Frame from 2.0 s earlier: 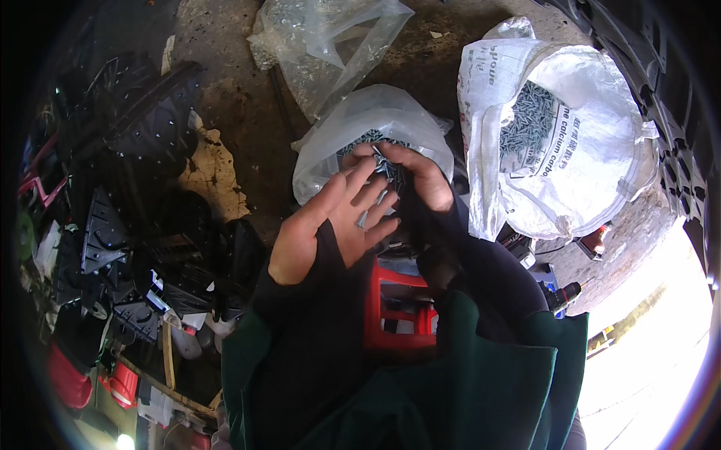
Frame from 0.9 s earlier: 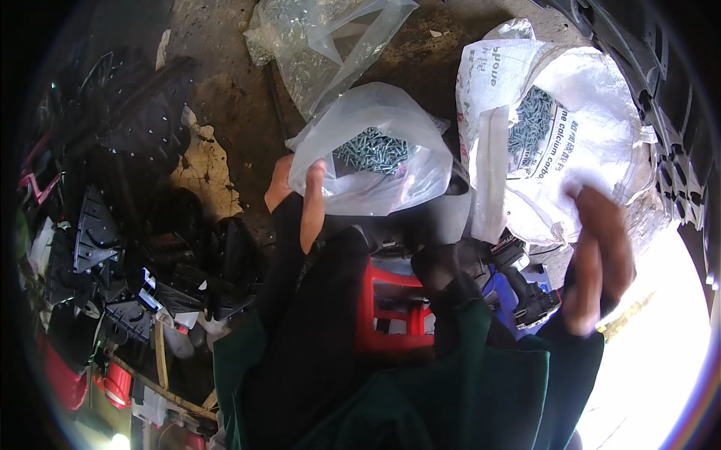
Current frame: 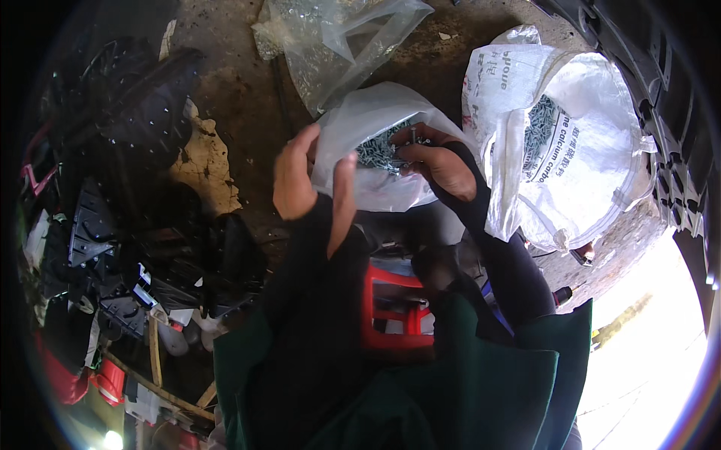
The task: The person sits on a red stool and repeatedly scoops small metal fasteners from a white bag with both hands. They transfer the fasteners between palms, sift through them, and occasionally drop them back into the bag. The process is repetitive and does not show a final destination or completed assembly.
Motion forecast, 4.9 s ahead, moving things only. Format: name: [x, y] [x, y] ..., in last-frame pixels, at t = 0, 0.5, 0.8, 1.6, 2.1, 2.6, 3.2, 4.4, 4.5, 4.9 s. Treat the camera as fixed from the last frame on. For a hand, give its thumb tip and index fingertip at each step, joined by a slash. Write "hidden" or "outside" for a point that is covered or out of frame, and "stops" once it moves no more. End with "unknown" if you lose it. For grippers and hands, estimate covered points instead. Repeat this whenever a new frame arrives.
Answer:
translucent white plastic bag of screws: [381, 144] [368, 131] stops
handful of silver screws: [406, 152] [389, 178] [386, 174] [401, 171] [400, 163] [547, 326] outside [597, 191] [591, 191] hidden
left hand: [339, 156]/[321, 137] [358, 138]/[391, 135] [355, 141]/[382, 134] [351, 143]/[375, 136] [352, 150]/[376, 128] outside/[499, 239] outside/[599, 398] [667, 185]/[618, 180] [669, 191]/[618, 182] outside/[346, 386]
right hand: [406, 153]/[399, 139] [422, 165]/[387, 153] [423, 150]/[385, 149] [456, 140]/[400, 148] [455, 142]/[397, 135] [672, 271]/[604, 235] [650, 186]/[590, 135] [610, 155]/[593, 126] [599, 146]/[583, 121] [580, 135]/[570, 107]

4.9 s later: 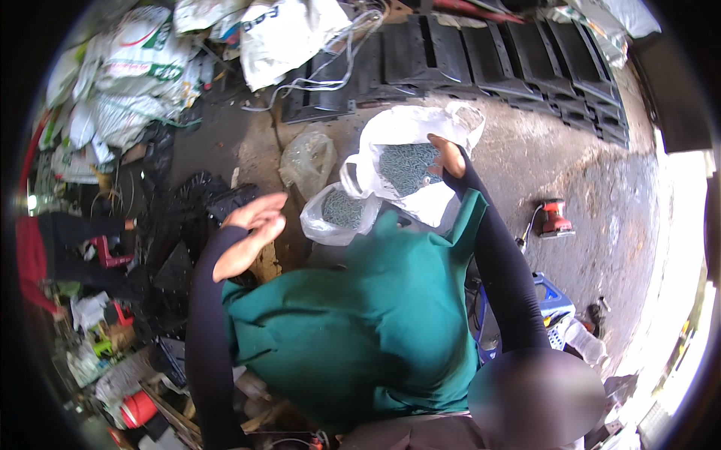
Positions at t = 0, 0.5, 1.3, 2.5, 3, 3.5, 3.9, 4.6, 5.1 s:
translucent white plastic bag of screws: [340, 214] [340, 214] [340, 204] [346, 204] [337, 200] [320, 184] stops
handful of silver screws: hidden hidden hidden hidden hidden [359, 196] [342, 196] [340, 196] [308, 169]
left hand: [282, 221]/[285, 199] [279, 228]/[281, 222] [314, 214]/[317, 213] [328, 225]/[312, 214] [335, 223]/[319, 210] [332, 194]/[337, 188] [323, 191]/[340, 188] [310, 191]/[337, 188] [287, 159]/[325, 154]
right hand: [432, 146]/[428, 139] [349, 207]/[343, 207] [375, 188]/[391, 169] [369, 213]/[371, 210] [366, 201]/[358, 193] [356, 198]/[354, 194] [352, 176]/[342, 187] [359, 169]/[346, 186] [357, 162]/[353, 176]

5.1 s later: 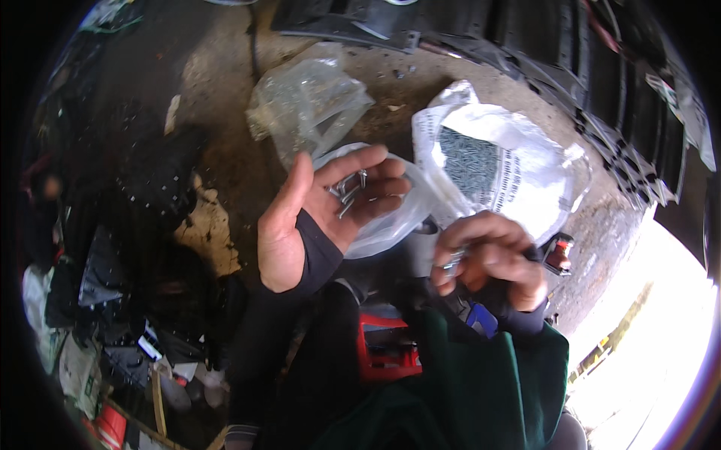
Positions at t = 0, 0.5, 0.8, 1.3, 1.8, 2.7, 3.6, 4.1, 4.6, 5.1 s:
white printed woven sack: [498, 166] [498, 166] [492, 174] stops
handful of silver screws: hidden hidden hidden hidden hidden hidden [349, 214] [359, 209] [370, 204] [380, 204]
left hand: [296, 148]/[388, 153] [472, 186]/[461, 151] [448, 228]/[455, 206] [431, 278]/[439, 261] [344, 214]/[343, 197] [271, 184]/[319, 177] [325, 191]/[350, 183] [325, 192]/[347, 181] stops
right hand: [492, 247]/[449, 238] [501, 168]/[500, 157] [514, 129]/[529, 104] [448, 243]/[444, 231] [355, 192]/[354, 184] [317, 218]/[321, 205] [368, 201]/[339, 196] [395, 173]/[349, 189] [414, 167]/[367, 181] [429, 169]/[378, 184]

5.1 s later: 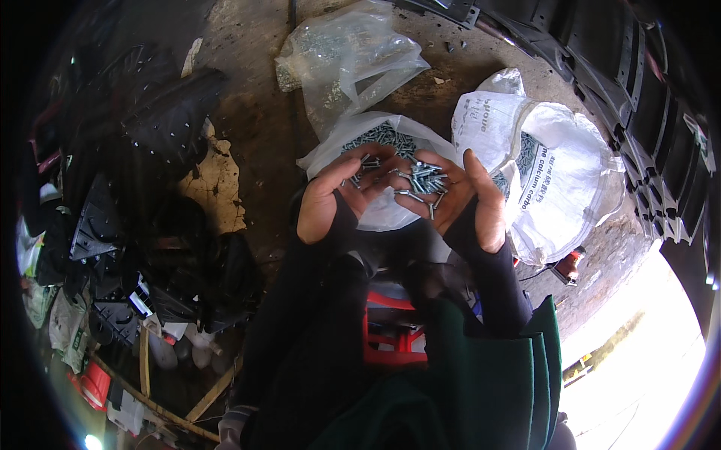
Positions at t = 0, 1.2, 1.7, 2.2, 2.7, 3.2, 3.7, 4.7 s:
handful of silver screws: [417, 179] [419, 201] [370, 177] [380, 179] [382, 191] [392, 201] [387, 202] hidden
left hand: [352, 156]/[380, 147] [359, 162]/[383, 152] [355, 168]/[378, 151] [371, 194]/[393, 155] [375, 199]/[393, 171] [386, 212]/[402, 180] [388, 225]/[409, 179] [382, 200]/[408, 178]
right hand: [476, 151]/[417, 157] [507, 173]/[420, 179] [579, 195]/[534, 177] [403, 280]/[402, 258] [400, 204]/[392, 164] [415, 169]/[385, 164] [412, 155]/[372, 186] [391, 172]/[365, 187]

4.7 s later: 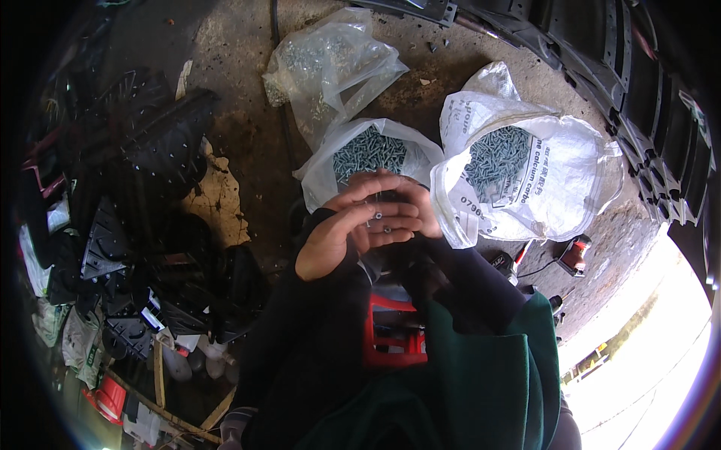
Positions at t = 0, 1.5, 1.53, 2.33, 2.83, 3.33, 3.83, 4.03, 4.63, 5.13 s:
handful of silver screws: hidden hidden hidden hidden hidden [387, 184] [384, 201] [385, 201] [382, 201] [379, 204]
left hand: [372, 206]/[397, 182] [360, 202]/[372, 183] [351, 185]/[364, 168] [334, 50]/[325, 15] [336, 176]/[343, 157] [354, 175]/[371, 156] [357, 174]/[377, 169] stops
right hand: [382, 177]/[359, 194] [378, 213]/[371, 231] [380, 224]/[374, 243] [386, 242]/[374, 216] [378, 172]/[369, 157] [404, 188]/[380, 168] [404, 194]/[375, 178] [405, 191]/[378, 180] [412, 181]/[380, 176] [412, 177]/[378, 175]

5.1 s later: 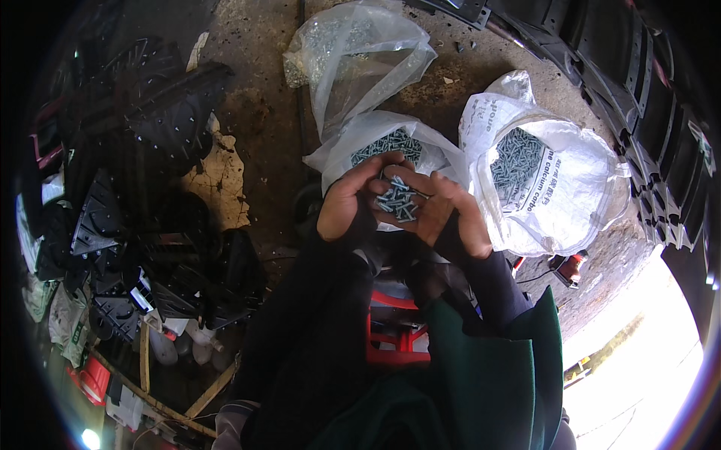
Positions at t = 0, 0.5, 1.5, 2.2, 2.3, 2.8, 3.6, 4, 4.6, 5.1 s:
handful of silver screws: [397, 198] [407, 198] [411, 198] [415, 184] [413, 183] [409, 182] [364, 188] [374, 191] [377, 190] [380, 190]
left hand: [373, 162]/[399, 159] [371, 162]/[400, 156] [369, 164]/[387, 168] [424, 205]/[418, 191] [424, 203]/[416, 190] [415, 201]/[408, 193] [380, 200]/[385, 194] [359, 175]/[394, 169] [354, 171]/[382, 165] [361, 169]/[404, 158]
right hand: [435, 174]/[397, 168] [430, 173]/[406, 190] [444, 158]/[378, 145] [469, 150]/[386, 140] [468, 153]/[383, 143] [458, 155]/[375, 149] [589, 202]/[555, 188] [438, 296]/[428, 265] [385, 211]/[388, 167] [386, 208]/[388, 181]

